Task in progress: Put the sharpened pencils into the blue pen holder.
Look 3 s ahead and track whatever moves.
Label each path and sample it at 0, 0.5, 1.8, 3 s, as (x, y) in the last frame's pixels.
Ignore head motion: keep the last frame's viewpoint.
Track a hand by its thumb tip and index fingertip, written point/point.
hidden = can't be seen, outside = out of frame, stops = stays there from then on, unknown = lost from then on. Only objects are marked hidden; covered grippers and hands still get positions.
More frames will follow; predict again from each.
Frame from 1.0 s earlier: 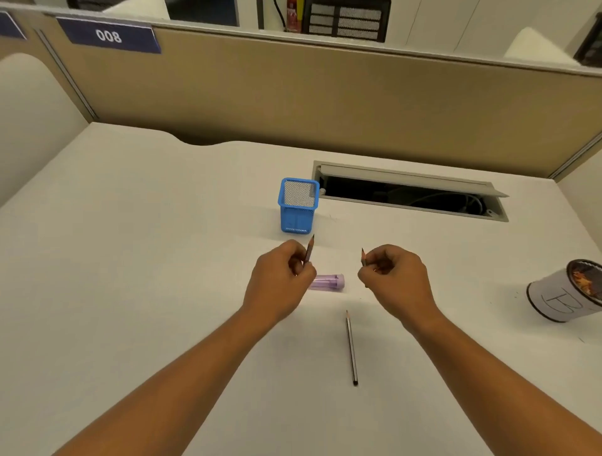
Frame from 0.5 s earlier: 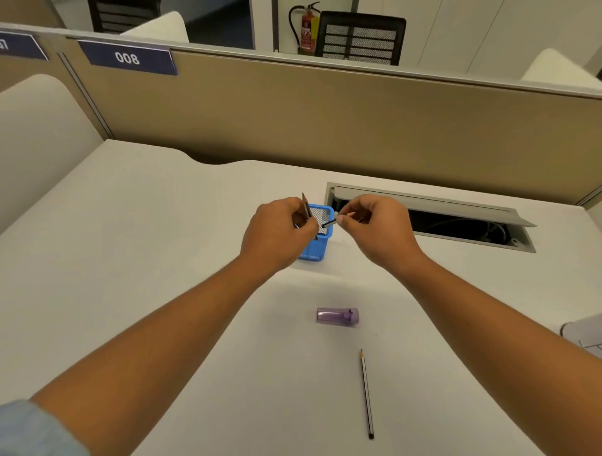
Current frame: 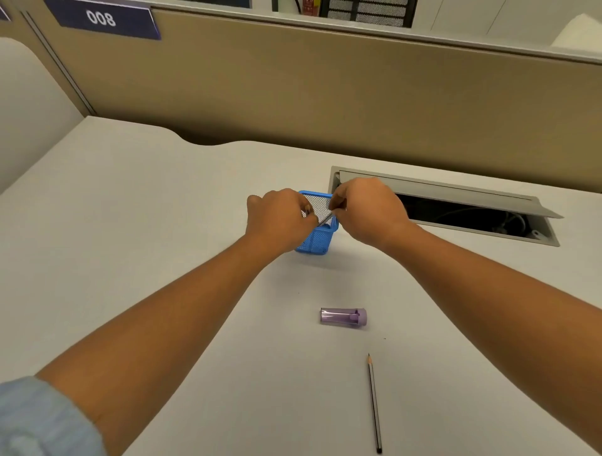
long striped pencil: (374, 403) (374, 403) (379, 405) (327, 200)
left hand: (313, 206)/(309, 202) (317, 219)/(307, 213) (298, 353)/(285, 315) (303, 354)/(289, 317)
right hand: (338, 209)/(332, 206) (326, 221)/(320, 217) (380, 398)/(379, 378) (341, 169)/(337, 179)

